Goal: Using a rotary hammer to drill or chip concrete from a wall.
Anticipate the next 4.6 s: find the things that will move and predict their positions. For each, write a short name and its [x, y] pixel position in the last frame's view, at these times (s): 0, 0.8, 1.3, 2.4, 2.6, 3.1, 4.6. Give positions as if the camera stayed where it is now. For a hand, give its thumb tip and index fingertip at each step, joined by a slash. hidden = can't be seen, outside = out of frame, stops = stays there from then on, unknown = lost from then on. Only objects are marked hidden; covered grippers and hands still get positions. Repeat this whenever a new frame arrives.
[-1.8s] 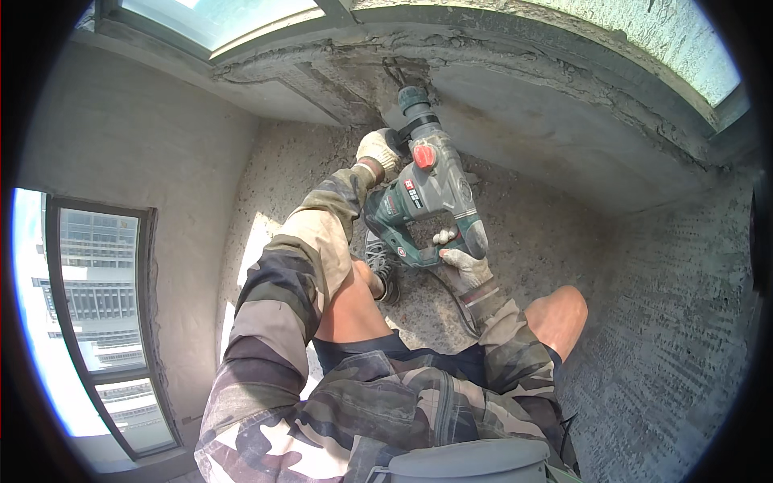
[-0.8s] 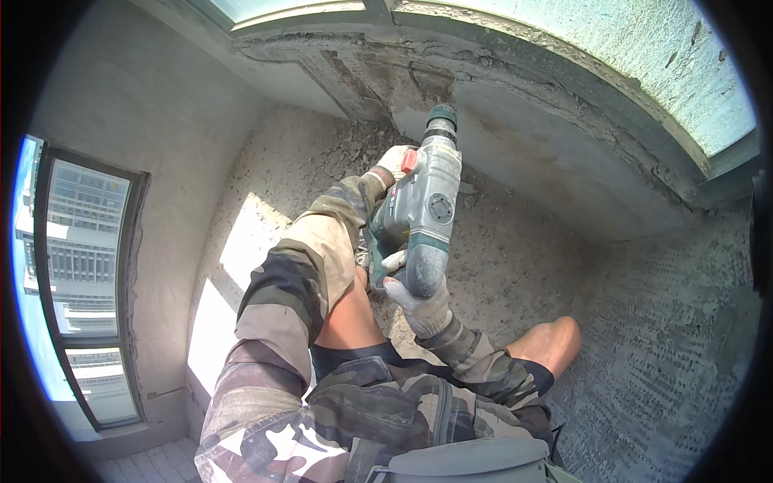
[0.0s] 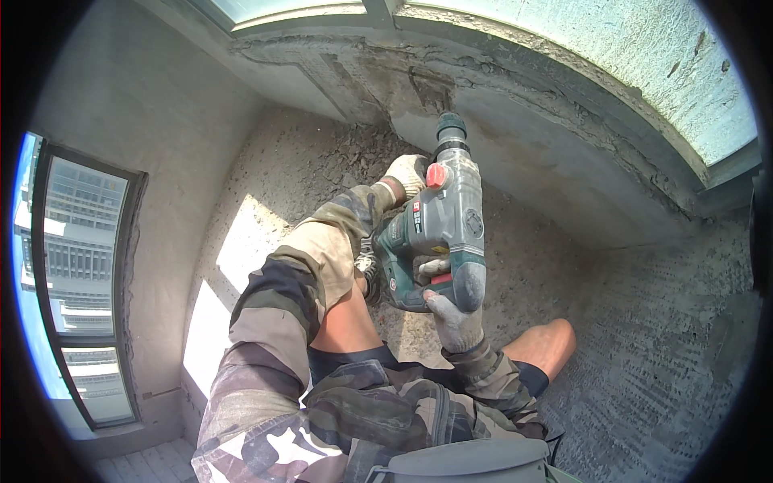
left hand: [437, 178]/[429, 168] [439, 175]/[429, 169] [439, 176]/[431, 172] [431, 175]/[425, 170] [430, 173]/[423, 169] [435, 174]/[424, 170] [420, 182]/[415, 174]
right hand: [430, 291]/[439, 263] [458, 288]/[467, 265] [476, 284]/[482, 262] [466, 282]/[474, 260] [478, 276]/[484, 253] [461, 284]/[471, 257] [460, 287]/[468, 266]

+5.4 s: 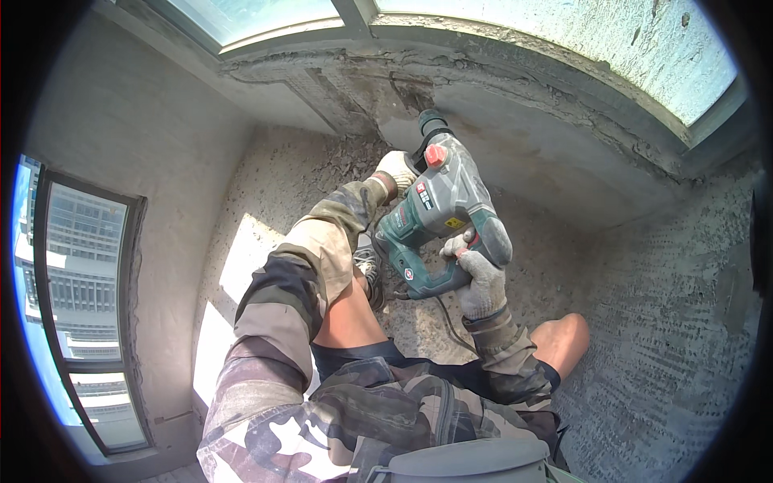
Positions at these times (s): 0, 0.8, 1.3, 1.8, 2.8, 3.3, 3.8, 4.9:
green and grey rotary hammer: [443, 197] [422, 204] [432, 205] [437, 201] [436, 195] [430, 194] [413, 185] [436, 195]
left hand: [421, 178]/[411, 171] [409, 172]/[402, 166] [405, 175]/[401, 169] [406, 171]/[400, 168] [424, 168]/[419, 163] [422, 165]/[423, 161] [411, 152]/[417, 151] [423, 165]/[419, 161]
right hand: [455, 255]/[462, 237] [424, 274]/[435, 252] [450, 270]/[456, 248] [462, 263]/[467, 242] [448, 270]/[452, 250] [435, 266]/[438, 250] [389, 257]/[401, 234] [445, 258]/[448, 232]

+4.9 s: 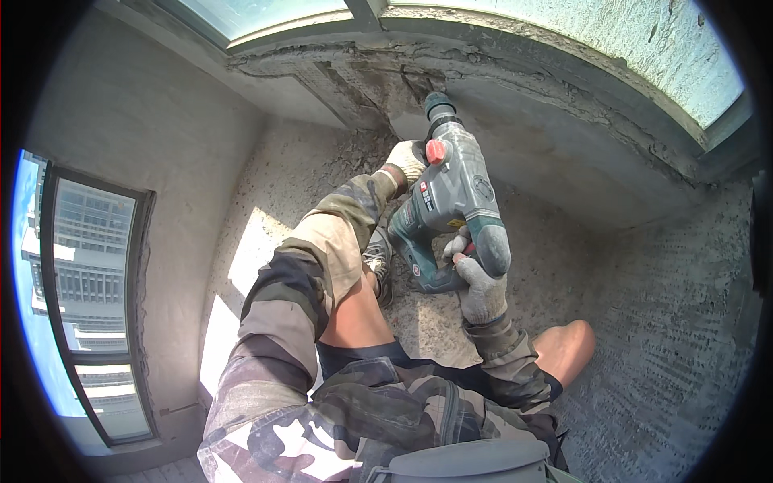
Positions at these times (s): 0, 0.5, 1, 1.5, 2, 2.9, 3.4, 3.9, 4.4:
green and grey rotary hammer: [451, 193] [467, 178] [458, 187] [460, 184] [458, 182] [459, 196] [449, 188] stops
right hand: [459, 259]/[462, 231] [458, 231]/[462, 219] [485, 240]/[486, 221] [488, 235]/[486, 219] [497, 233]/[491, 213] [483, 255]/[485, 232] [468, 244]/[470, 233] [455, 240]/[457, 228] [473, 233]/[476, 217]

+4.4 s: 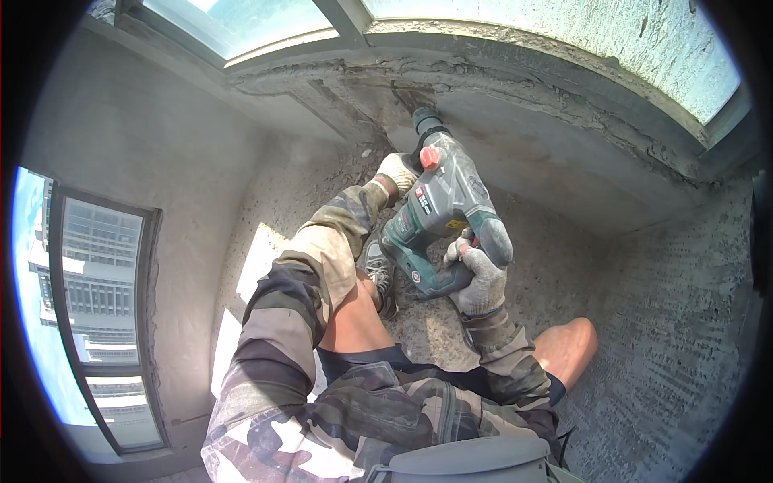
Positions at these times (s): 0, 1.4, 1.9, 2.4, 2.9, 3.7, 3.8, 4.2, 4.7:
green and grey rotary hammer: [444, 196] [431, 216] [433, 228] [407, 206] [404, 214] [409, 209] [422, 206] [436, 215] [454, 207]
left hand: [429, 174]/[425, 170] [441, 184]/[444, 177] [452, 199]/[460, 190] [434, 184]/[447, 180] [444, 194]/[460, 191] [444, 192]/[462, 185] [448, 205]/[463, 190] [456, 194]/[460, 192] [447, 208]/[461, 189]
right hand: [465, 249]/[469, 232] [387, 293]/[395, 282] [379, 298]/[393, 284] [332, 261]/[344, 251] [315, 263]/[328, 252] [332, 258]/[347, 246] [340, 256]/[358, 245] [390, 270]/[415, 249] [416, 259]/[441, 236]

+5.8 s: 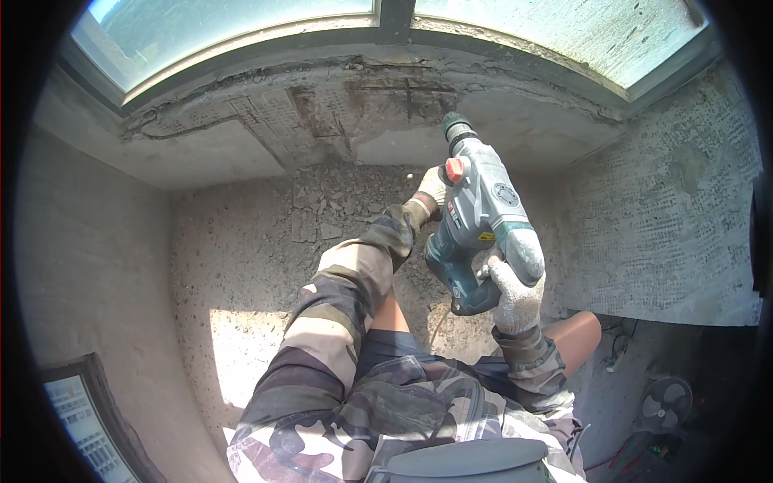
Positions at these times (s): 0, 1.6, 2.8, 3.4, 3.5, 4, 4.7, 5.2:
green and grey rotary hammer: [478, 208] [499, 205] [513, 188] [525, 169] [522, 173] [515, 181] [490, 188] [493, 200]
left hand: [463, 171]/[469, 168] [463, 181]/[452, 181] [478, 191]/[468, 175] [478, 195]/[473, 177] [482, 198]/[472, 179] [452, 210]/[464, 175] [467, 155]/[471, 161] [464, 158]/[474, 159]
right hand: [492, 265]/[496, 255] [548, 248]/[540, 237] [573, 220]/[561, 204] [590, 192]/[578, 182] [582, 191]/[566, 182] [574, 203]/[563, 193] [532, 229]/[528, 224] [515, 256]/[514, 250]

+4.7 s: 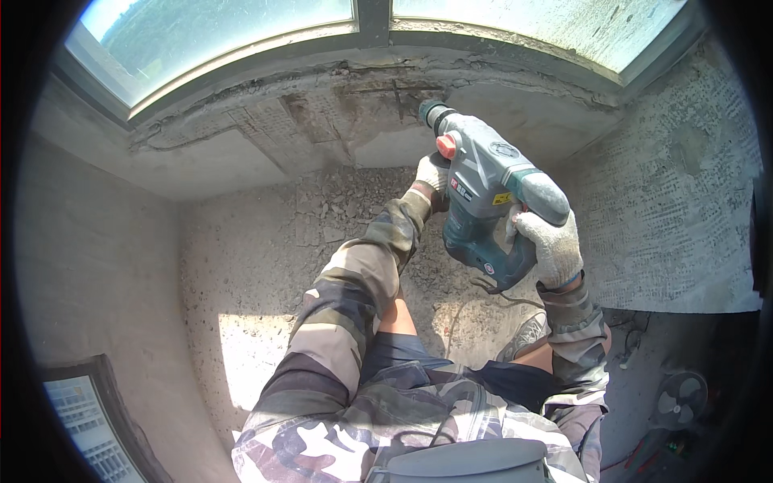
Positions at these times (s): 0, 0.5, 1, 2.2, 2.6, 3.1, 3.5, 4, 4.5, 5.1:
green and grey rotary hammer: [484, 179] [488, 190] [466, 183] [474, 178] [477, 173] [485, 171] [491, 202] [467, 202] [467, 214] [489, 211]
left hand: [463, 148]/[468, 154] [460, 151]/[471, 152] [452, 162]/[453, 153] [460, 145]/[467, 142] [457, 143]/[467, 140] [454, 139]/[467, 135] [464, 160]/[476, 160] [442, 161]/[461, 162] [444, 152]/[456, 153] [448, 153]/[466, 152]
right hand: [524, 215]/[520, 210] [509, 243]/[508, 238] [492, 248]/[494, 240] [507, 240]/[509, 225] [485, 233]/[494, 208] [494, 231]/[498, 213] [511, 277]/[512, 261] [453, 282]/[470, 258] [455, 293]/[466, 278] [482, 300]/[490, 285]

